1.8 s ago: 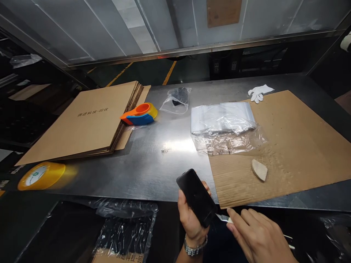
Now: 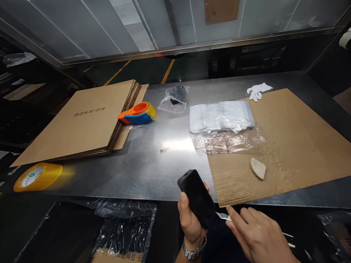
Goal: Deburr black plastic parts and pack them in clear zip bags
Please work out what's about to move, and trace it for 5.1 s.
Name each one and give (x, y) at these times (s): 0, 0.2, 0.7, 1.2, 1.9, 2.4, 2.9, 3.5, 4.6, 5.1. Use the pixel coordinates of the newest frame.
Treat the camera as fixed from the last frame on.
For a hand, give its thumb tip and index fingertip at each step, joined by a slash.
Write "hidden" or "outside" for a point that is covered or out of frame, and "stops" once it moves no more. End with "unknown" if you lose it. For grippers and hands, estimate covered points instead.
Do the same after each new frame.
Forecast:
black rectangular plastic part: (197, 199) (197, 197) (199, 196) (199, 200) (203, 193) (204, 194) (210, 201) (210, 198) (232, 221) (233, 223)
metal deburring knife: (230, 218) (231, 217) (229, 216) (232, 240) (228, 234) (241, 213) (236, 209) (242, 207) (242, 189) (245, 190)
left hand: (183, 192)/(201, 186) (182, 188)/(202, 184) (185, 188)/(205, 187) (183, 201)/(200, 189) (191, 182)/(207, 183) (193, 181)/(209, 185) (196, 188)/(216, 191) (200, 182)/(216, 187) (224, 192)/(240, 203) (227, 195)/(244, 218)
right hand: (233, 223)/(227, 208) (236, 221)/(229, 211) (233, 220)/(235, 227) (223, 224)/(230, 250) (224, 223)/(216, 217) (227, 209)/(226, 214) (226, 219)/(234, 226) (231, 209)/(241, 219) (227, 201)/(230, 189) (232, 190)/(231, 196)

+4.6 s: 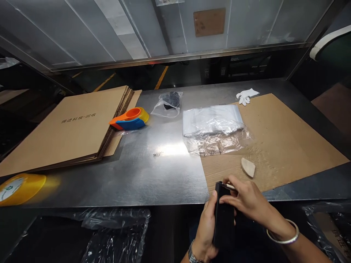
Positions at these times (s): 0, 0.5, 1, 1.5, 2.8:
black rectangular plastic part: (224, 218) (225, 220) (221, 217) (221, 214) (204, 203)
metal deburring knife: (232, 187) (235, 187) (240, 174) (233, 189) (252, 233)
left hand: (216, 191)/(231, 201) (218, 193)/(235, 214) (214, 192)/(230, 208) (210, 196)/(218, 198) (196, 185)/(213, 184)
right hand: (219, 199)/(221, 188) (223, 187)/(222, 194) (228, 173)/(229, 185) (221, 188)/(229, 203) (239, 235)/(233, 248)

